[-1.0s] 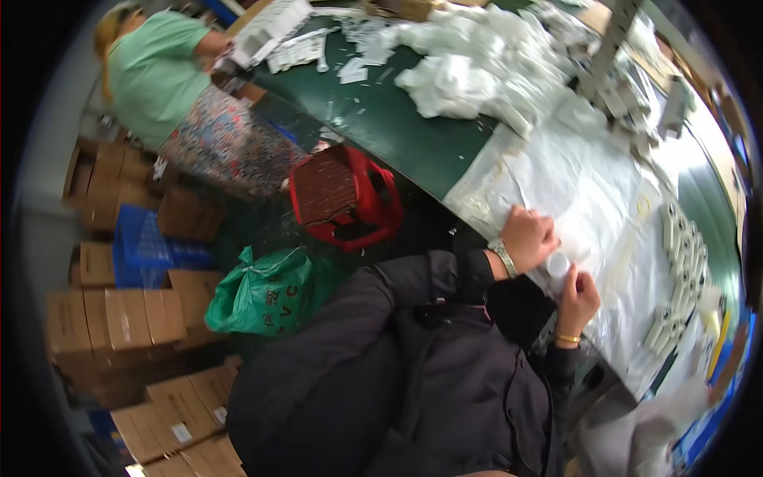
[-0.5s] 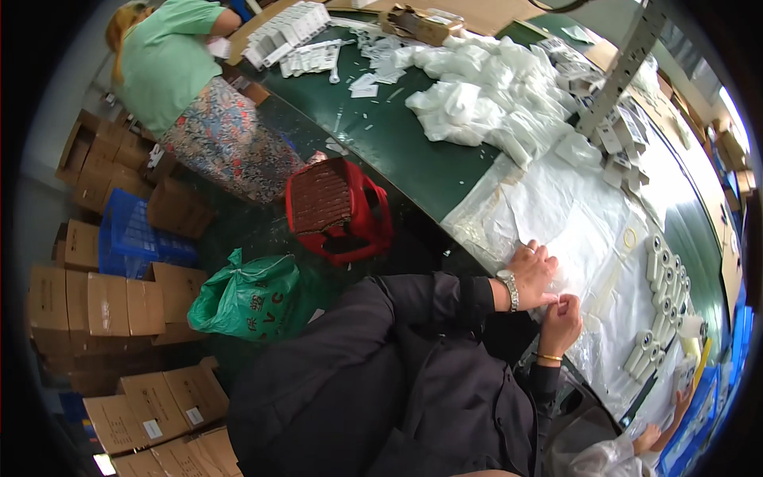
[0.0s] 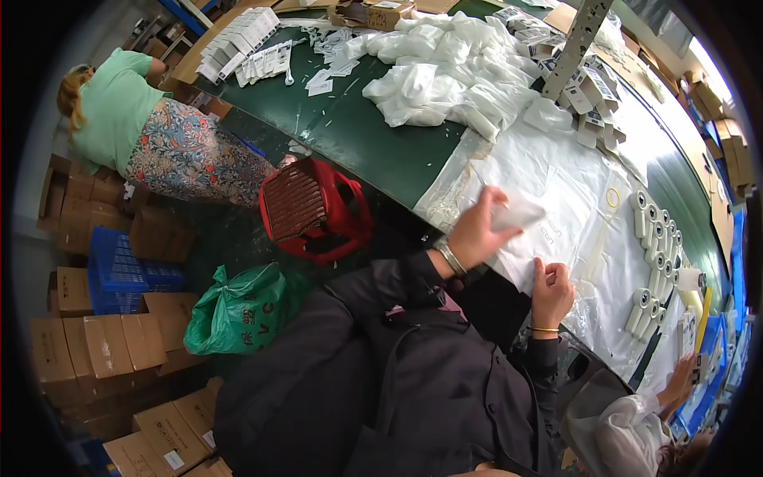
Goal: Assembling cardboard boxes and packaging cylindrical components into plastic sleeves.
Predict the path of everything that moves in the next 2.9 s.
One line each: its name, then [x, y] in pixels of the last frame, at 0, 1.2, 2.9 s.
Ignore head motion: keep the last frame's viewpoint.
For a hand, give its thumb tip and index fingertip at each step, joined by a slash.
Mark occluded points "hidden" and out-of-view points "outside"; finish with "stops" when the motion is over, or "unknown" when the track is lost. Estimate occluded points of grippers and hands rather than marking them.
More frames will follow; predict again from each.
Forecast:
white cylindrical component in plastic sleeve: [516, 216] [481, 118] [481, 118]
white cylindrical component with round head: [637, 310] [637, 310] [543, 277]
left hand: [518, 228]/[502, 199] [452, 158]/[453, 142] [519, 261]/[526, 257]
right hand: [540, 260]/[547, 274] [612, 299]/[614, 302] [531, 301]/[550, 281]

